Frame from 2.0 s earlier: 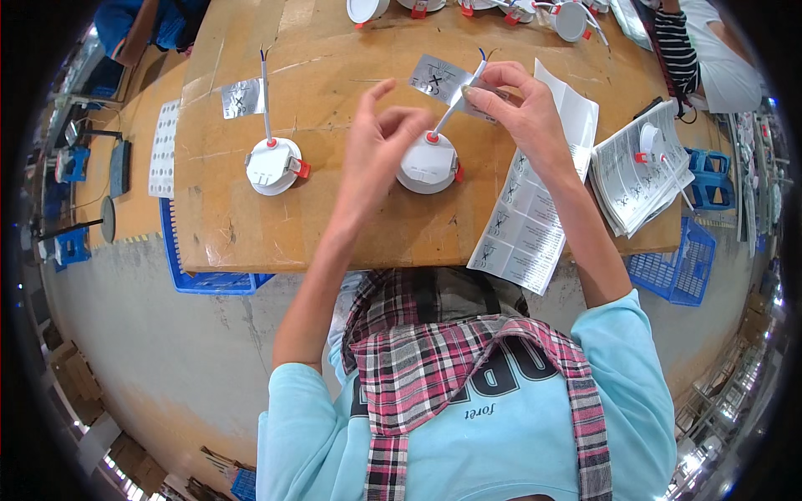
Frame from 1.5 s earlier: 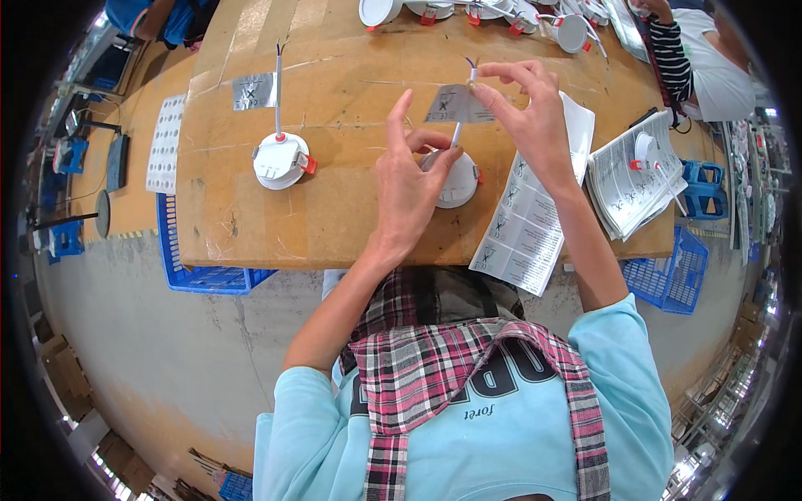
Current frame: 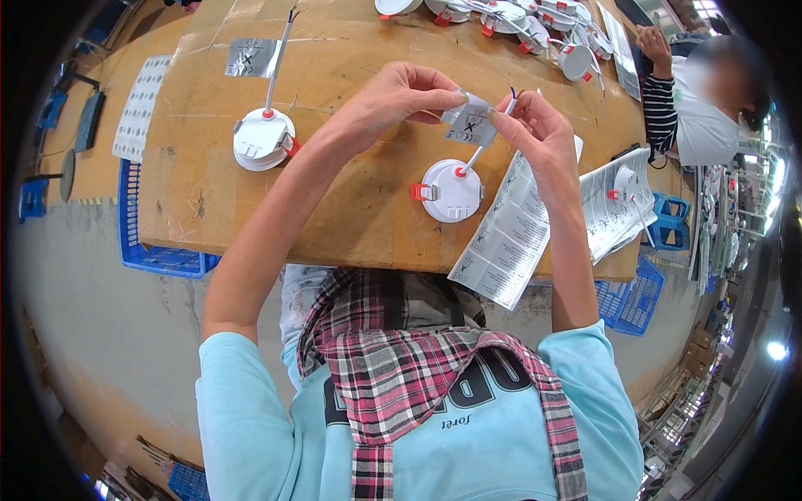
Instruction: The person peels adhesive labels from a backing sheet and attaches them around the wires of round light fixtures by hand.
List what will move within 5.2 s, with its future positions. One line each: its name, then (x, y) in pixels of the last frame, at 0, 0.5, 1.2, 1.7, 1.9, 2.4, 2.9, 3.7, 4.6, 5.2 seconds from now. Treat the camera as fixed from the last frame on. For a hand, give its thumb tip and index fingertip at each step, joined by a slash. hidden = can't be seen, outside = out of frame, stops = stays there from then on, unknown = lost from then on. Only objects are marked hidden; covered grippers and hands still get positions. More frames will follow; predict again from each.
round white light fixture with wire: (451, 190) (451, 186) (453, 184) (454, 183) (454, 185) (451, 186) (446, 185) (443, 180) (450, 183) (468, 187)
silver adhesive label: (470, 121) (473, 112) (471, 111) (468, 112) (468, 113) (454, 111) (450, 108) (451, 104) (458, 108) (469, 109)
left hand: (461, 99)/(458, 103) (460, 93)/(461, 97) (455, 93)/(457, 96) (449, 95)/(454, 99) (448, 96)/(451, 99) (432, 100)/(435, 97) (435, 99)/(436, 90) (441, 91)/(435, 99) (443, 93)/(436, 94) (451, 95)/(446, 95)
right hand: (496, 118)/(497, 115) (499, 109)/(498, 109) (496, 107)/(494, 109) (494, 108)/(493, 109) (491, 107)/(490, 108) (479, 107)/(479, 108) (472, 106)/(473, 107) (480, 101)/(478, 99) (502, 94)/(484, 109) (514, 97)/(495, 108)

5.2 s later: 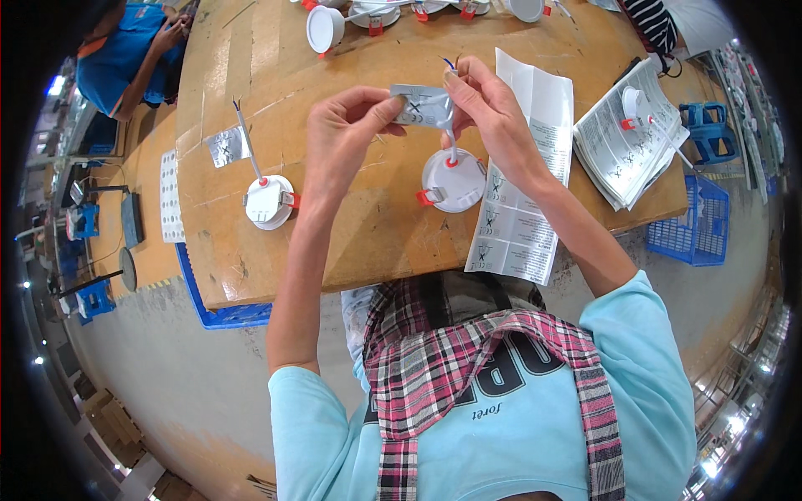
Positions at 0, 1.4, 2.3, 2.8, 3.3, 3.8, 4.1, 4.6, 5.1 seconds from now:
round white light fixture with wire: (452, 180) (452, 179) (442, 191) (434, 196) (433, 196) (445, 214) stops
silver adhesive label: (421, 106) (398, 139) (377, 158) (372, 166) (373, 169) (394, 182) (406, 169) (413, 165) (406, 168)
left hand: (399, 102)/(400, 102) (403, 119)/(397, 113) (377, 139)/(376, 137) (383, 149)/(372, 154) (378, 162)/(372, 157) (400, 179)/(396, 163) (410, 168)/(411, 152) (411, 159)/(410, 152) (407, 154)/(402, 154)
right hand: (450, 77)/(446, 93) (413, 145)/(404, 98) (412, 160)/(399, 123) (407, 164)/(395, 122) (409, 167)/(397, 127) (396, 170)/(401, 132) (380, 150)/(403, 137) (399, 127)/(421, 123) (408, 130)/(405, 122)

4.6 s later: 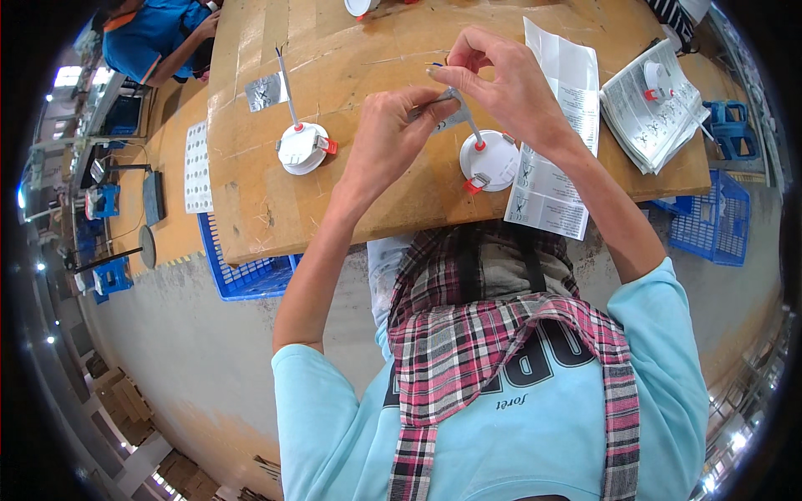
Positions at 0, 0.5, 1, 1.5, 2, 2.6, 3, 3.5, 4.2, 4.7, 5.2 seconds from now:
round white light fixture with wire: (489, 160) (487, 160) (467, 131) (441, 150) (448, 146) (448, 145) (442, 144) (448, 153) (416, 159) (407, 154) (416, 145)
silver adhesive label: (450, 114) (443, 115) (434, 65) (446, 52) (452, 47) (472, 57) (417, 49) (430, 66) (459, 75) (448, 69) (434, 58)
left hand: (449, 106)/(446, 102) (445, 101)/(438, 105) (429, 79)/(437, 79) (449, 89)/(457, 104) (453, 86)/(463, 97) (461, 84)/(474, 96) (442, 91)/(447, 95) (447, 107)/(447, 108) (424, 109)/(438, 107) (415, 97)/(420, 102) (415, 87)/(429, 89)
right hand: (439, 72)/(459, 72) (447, 76)/(442, 74) (459, 57)/(454, 58) (455, 59)/(451, 38) (484, 34)/(485, 12) (477, 39)/(483, 32) (446, 65)/(454, 71) (447, 79)/(448, 84) (461, 25)/(450, 12) (434, 44)/(429, 62) (440, 38)/(431, 45)

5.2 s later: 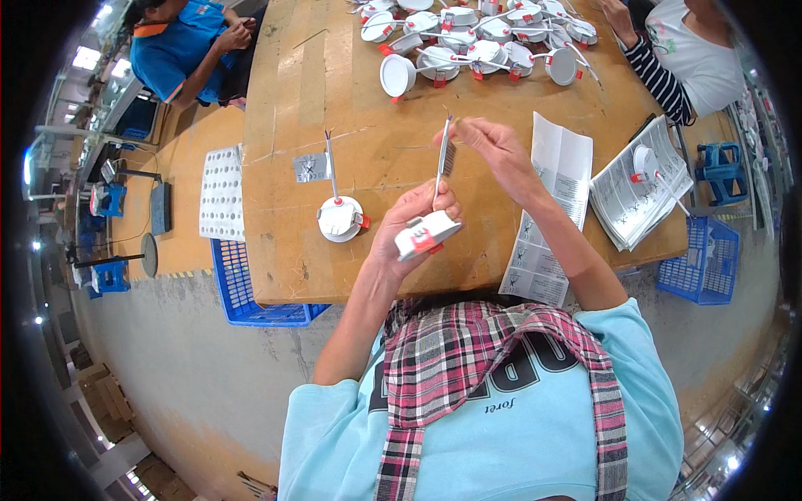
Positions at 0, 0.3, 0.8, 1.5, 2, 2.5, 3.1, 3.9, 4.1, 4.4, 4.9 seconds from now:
round white light fixture with wire: (427, 234) (453, 223) (448, 223) (442, 215) (430, 226) (432, 236) (449, 221) (406, 199) (404, 203) (404, 214) (418, 232)
silver adhesive label: (447, 157) (423, 149) (426, 171) (437, 145) (455, 156) (464, 179) (424, 165) (370, 148) (381, 145) (432, 143) (452, 160)
left hand: (430, 184)/(441, 187) (448, 184)/(447, 182) (432, 177)/(434, 170) (444, 196)/(447, 190) (418, 207)/(426, 204) (424, 218)/(437, 216) (446, 205)/(442, 195) (400, 183)/(392, 172) (406, 184)/(397, 176) (407, 182)/(421, 184) (417, 206)/(429, 210)
right hand: (454, 141)/(446, 142) (449, 161)/(448, 160) (446, 177)/(446, 175) (465, 152)/(456, 146) (458, 138)/(443, 140) (447, 164)/(442, 163) (445, 181)/(444, 177) (454, 160)/(452, 148) (466, 161)/(461, 152) (472, 153)/(464, 149) (469, 154)/(460, 163)

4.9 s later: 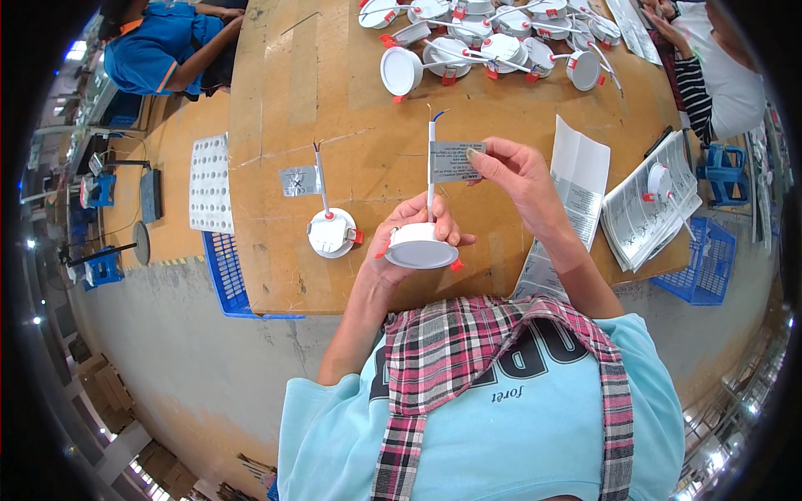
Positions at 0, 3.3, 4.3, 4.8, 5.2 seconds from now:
round white light fixture with wire: (420, 247) (356, 156) stops
silver adhesive label: (456, 162) (331, 94) stops
round white light fixture with wire: hidden (466, 222) (482, 237) (455, 186) (455, 186)
left hand: (417, 211)/(430, 215) (464, 195)/(480, 189) (481, 214)/(479, 206) (453, 169)/(436, 138) (555, 170)/(543, 148)
right hand: (475, 156)/(464, 165) (625, 115)/(588, 102) (501, 131)/(503, 127) (562, 178)/(566, 158) (553, 194)/(559, 170)

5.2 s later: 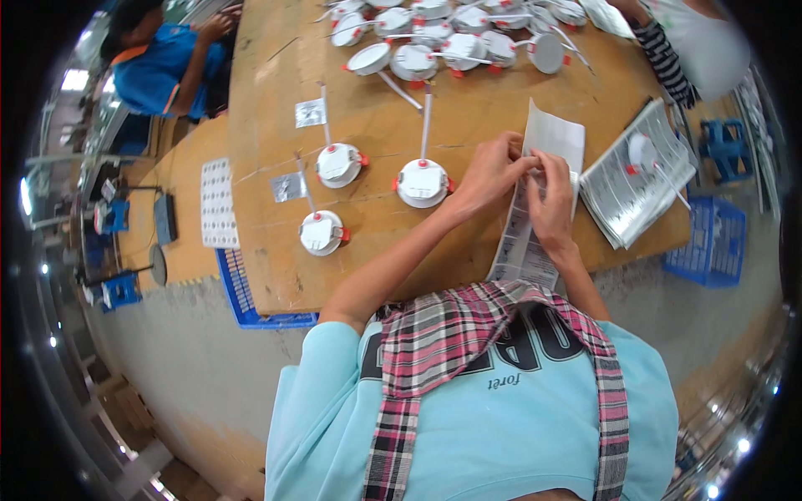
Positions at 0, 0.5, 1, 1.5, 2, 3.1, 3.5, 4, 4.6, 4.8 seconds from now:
silver adhesive label: hidden (522, 159) (513, 155) (521, 154) (520, 167) (526, 145) (528, 136) (465, 147) (459, 169) (452, 175)
label backing sheet: (536, 200) (527, 192) (523, 184) (529, 185) (532, 192) (545, 187) stops
left hand: (529, 156)/(517, 137) (507, 141)/(516, 146) (492, 127)/(503, 137) (503, 135)/(512, 131) (504, 142)/(509, 138) (515, 149)/(493, 120) (525, 158)/(500, 119) (443, 160)/(446, 148) (368, 156)/(425, 150) (377, 157)/(439, 154)
right hand: (530, 180)/(531, 156) (528, 155)/(526, 132) (516, 153)/(519, 145) (519, 159)/(528, 149) (518, 166)/(528, 155) (680, 123)/(677, 124) (538, 128)/(525, 102) (500, 147)/(498, 139) (472, 167)/(469, 164) (463, 174)/(461, 170)

